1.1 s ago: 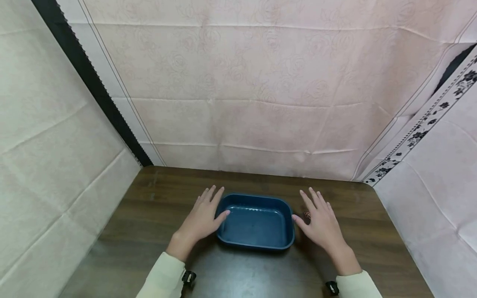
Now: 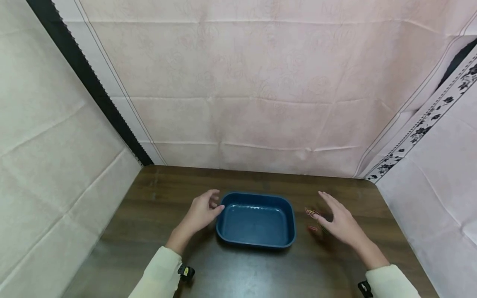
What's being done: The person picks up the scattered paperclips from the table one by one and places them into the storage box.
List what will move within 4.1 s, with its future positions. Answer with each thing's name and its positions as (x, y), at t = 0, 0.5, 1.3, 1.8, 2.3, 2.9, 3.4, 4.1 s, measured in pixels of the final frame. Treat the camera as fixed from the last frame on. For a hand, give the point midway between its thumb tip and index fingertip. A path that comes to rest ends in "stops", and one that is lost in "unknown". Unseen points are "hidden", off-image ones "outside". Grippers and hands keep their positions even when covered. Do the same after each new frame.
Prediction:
blue paperclip: hidden hidden (324, 220) (325, 220) (324, 219) (324, 219) (324, 219) (318, 212)
left hand: (221, 199) (219, 202) (220, 207) stops
right hand: (315, 204) (320, 207) (323, 216) (323, 218) (323, 219) (323, 219) (324, 217) (316, 209)

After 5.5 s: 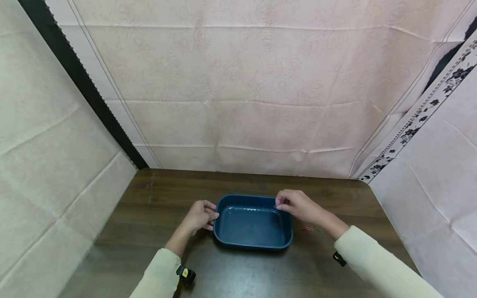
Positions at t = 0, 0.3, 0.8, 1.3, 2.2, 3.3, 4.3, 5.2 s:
blue paperclip: (275, 208) (266, 211) (253, 215) (244, 222) (234, 227) (235, 233) stops
right hand: (275, 207) (265, 210) (252, 215) (243, 222) (232, 227) (230, 233) (233, 231) (248, 212)

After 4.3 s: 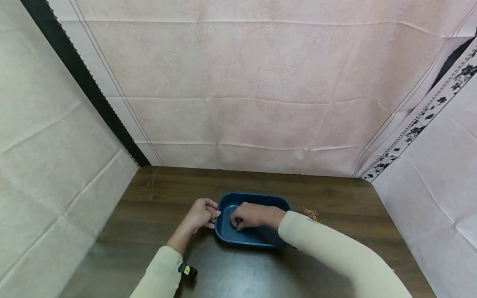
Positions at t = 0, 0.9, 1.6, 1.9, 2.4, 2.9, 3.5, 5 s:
right hand: (234, 229) (249, 210) (266, 198) (278, 194) (294, 194) (304, 198) (313, 205) (313, 212)

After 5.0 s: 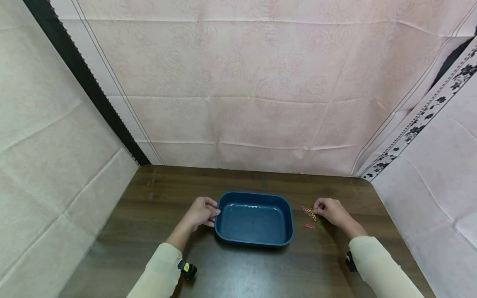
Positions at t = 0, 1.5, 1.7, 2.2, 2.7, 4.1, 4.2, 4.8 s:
pink paperclip: (314, 210) (302, 207) (300, 206) (290, 203) (274, 206) (253, 221) (251, 221) (250, 226)
right hand: (313, 211) (303, 207) (300, 206) (290, 203) (273, 205) (251, 220) (250, 221) (248, 225)

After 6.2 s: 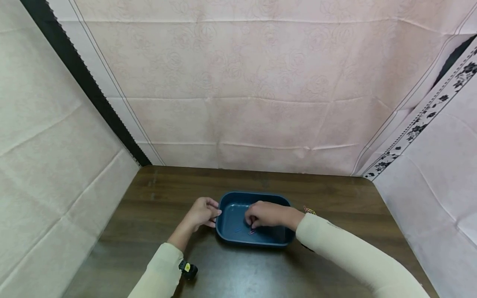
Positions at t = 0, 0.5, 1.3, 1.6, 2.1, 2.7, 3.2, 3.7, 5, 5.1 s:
right hand: (249, 227) (251, 221) (264, 209) (274, 207) (293, 205) (306, 205) (307, 205) (310, 208) stops

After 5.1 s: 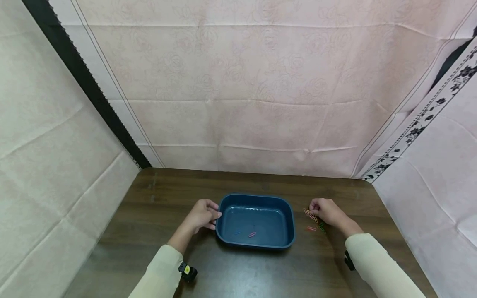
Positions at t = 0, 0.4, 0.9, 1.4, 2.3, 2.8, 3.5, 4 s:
yellow paperclip: (311, 212) (308, 211) (304, 208) (300, 206) (280, 207) (271, 212) (267, 223) (266, 229)
right hand: (309, 212) (308, 211) (305, 208) (300, 206) (279, 207) (271, 214) (264, 224) (263, 230)

